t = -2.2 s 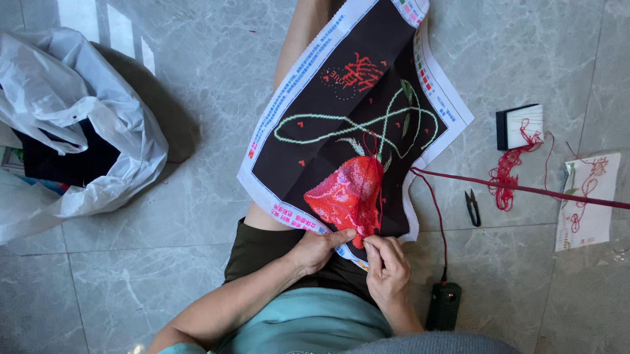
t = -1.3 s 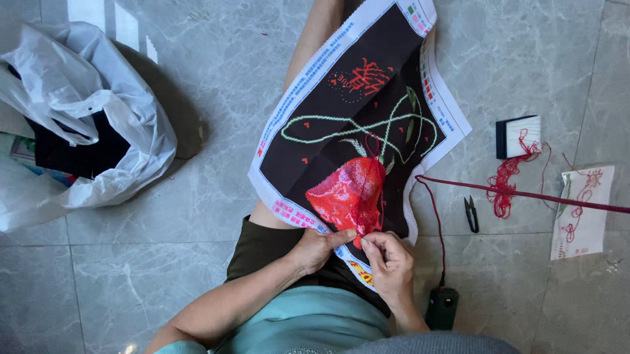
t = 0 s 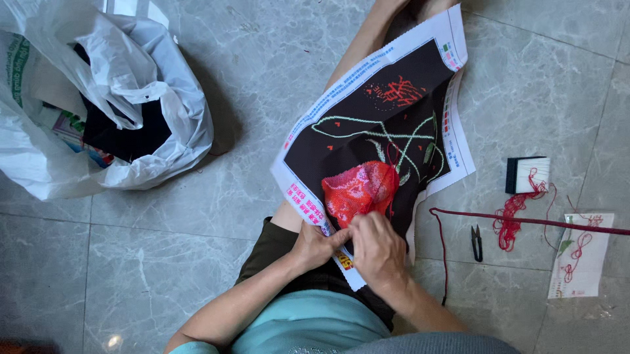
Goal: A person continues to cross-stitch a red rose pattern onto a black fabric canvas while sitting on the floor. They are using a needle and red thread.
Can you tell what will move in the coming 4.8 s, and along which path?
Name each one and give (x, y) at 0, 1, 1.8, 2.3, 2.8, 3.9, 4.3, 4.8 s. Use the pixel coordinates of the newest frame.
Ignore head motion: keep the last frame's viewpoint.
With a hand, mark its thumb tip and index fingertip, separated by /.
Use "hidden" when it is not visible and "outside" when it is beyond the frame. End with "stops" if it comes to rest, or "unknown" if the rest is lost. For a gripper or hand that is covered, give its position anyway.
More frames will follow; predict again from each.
needle with red thread: (351, 224) (359, 198) (364, 209) (366, 231) (355, 225) (354, 222) (355, 227) (365, 231)
left hand: (353, 228)/(349, 205) (343, 215)/(341, 211) (353, 225)/(348, 213) (347, 227)/(345, 217) (347, 223)/(346, 216) (348, 223)/(346, 212) (351, 225)/(351, 214) (353, 233)/(351, 214)
right hand: (353, 226)/(355, 226) (372, 205)/(371, 196) (366, 210)/(364, 207) (375, 233)/(368, 226) (374, 225)/(357, 220) (363, 231)/(358, 225) (370, 238)/(361, 233) (379, 235)/(368, 228)

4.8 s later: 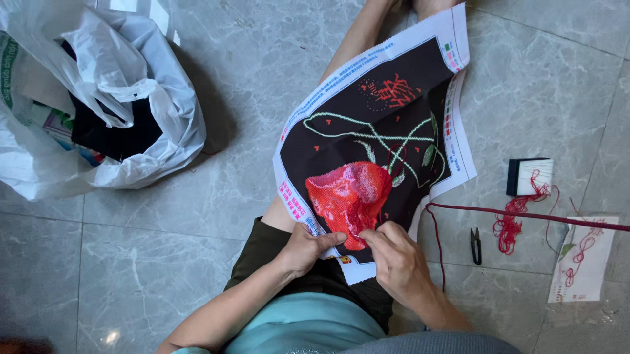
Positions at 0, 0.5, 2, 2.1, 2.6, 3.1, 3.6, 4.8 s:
black cross-stitch canvas with red rose: (372, 146) (372, 146) (372, 146) (371, 147) (371, 146) (371, 148) (371, 149) (366, 159)

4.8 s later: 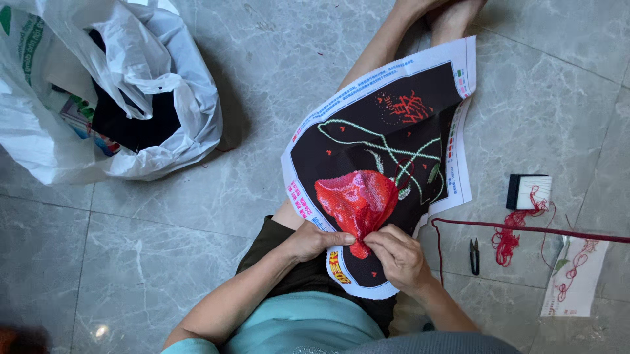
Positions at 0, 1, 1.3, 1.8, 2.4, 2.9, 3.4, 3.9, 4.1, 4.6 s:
needle with red thread: (362, 240) (351, 233) (336, 232) (350, 231) (308, 242) (501, 200) (527, 173) (353, 230) (355, 235) (356, 226)
left hand: (353, 240)/(357, 220) (356, 232)/(356, 210) (353, 228)/(349, 206) (361, 232)/(358, 210) (357, 228)/(356, 208) (360, 233)/(361, 206) (352, 224)/(350, 206) (351, 224)/(350, 204) (351, 227)/(349, 207) (349, 231)/(353, 210)
right hand: (369, 243)/(365, 239) (356, 233)/(354, 229) (341, 240)/(336, 233) (357, 233)/(356, 233) (329, 253)/(317, 249) outside/(598, 175) (399, 207)/(400, 189) (355, 231)/(355, 225) (355, 236)/(355, 233) (355, 228)/(360, 224)

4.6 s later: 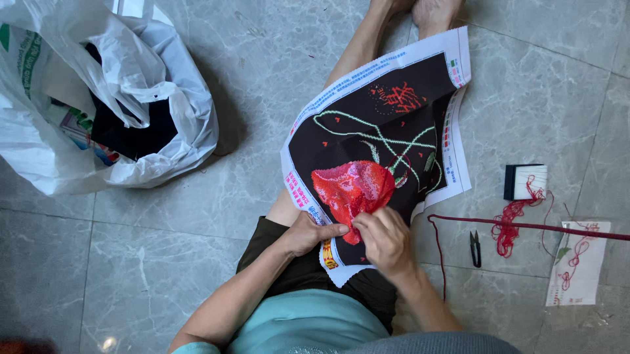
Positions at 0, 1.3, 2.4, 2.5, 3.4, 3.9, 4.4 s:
right hand: (353, 224)/(357, 220) (370, 232)/(356, 225) (366, 225)/(354, 226) (366, 224)/(352, 226) (364, 227)/(354, 229) (356, 232)/(355, 231) (366, 224)/(361, 226)

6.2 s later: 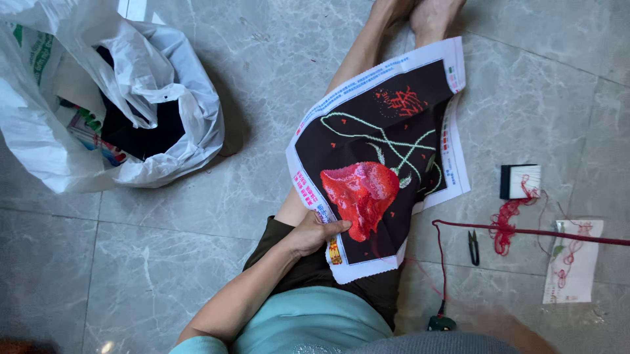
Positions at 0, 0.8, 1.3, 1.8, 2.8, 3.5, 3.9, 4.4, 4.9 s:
needle with red thread: hidden (353, 237) (361, 217) (391, 208) (357, 226) stops

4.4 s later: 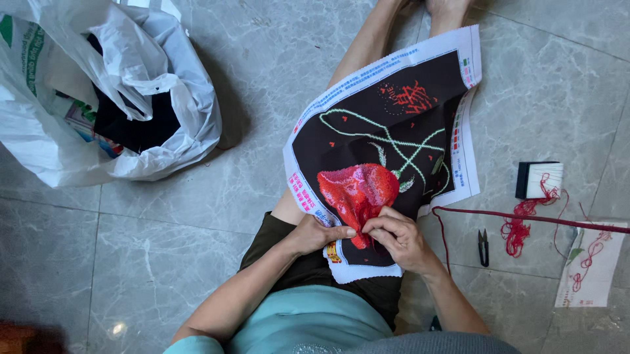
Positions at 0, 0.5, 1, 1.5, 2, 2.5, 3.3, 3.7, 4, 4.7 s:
needle with red thread: (361, 232) (357, 231) (357, 232) (358, 233) (361, 228) (362, 228) (348, 227) (342, 233) (349, 228) (381, 323)
right hand: (370, 230)/(360, 232) (367, 231)/(359, 229) (365, 232)/(359, 232) (367, 234)/(359, 232) (365, 233)/(362, 225) (369, 227)/(365, 232) (354, 229)/(350, 225) (345, 242)/(344, 235) (354, 235)/(347, 224) (353, 312)/(350, 312)

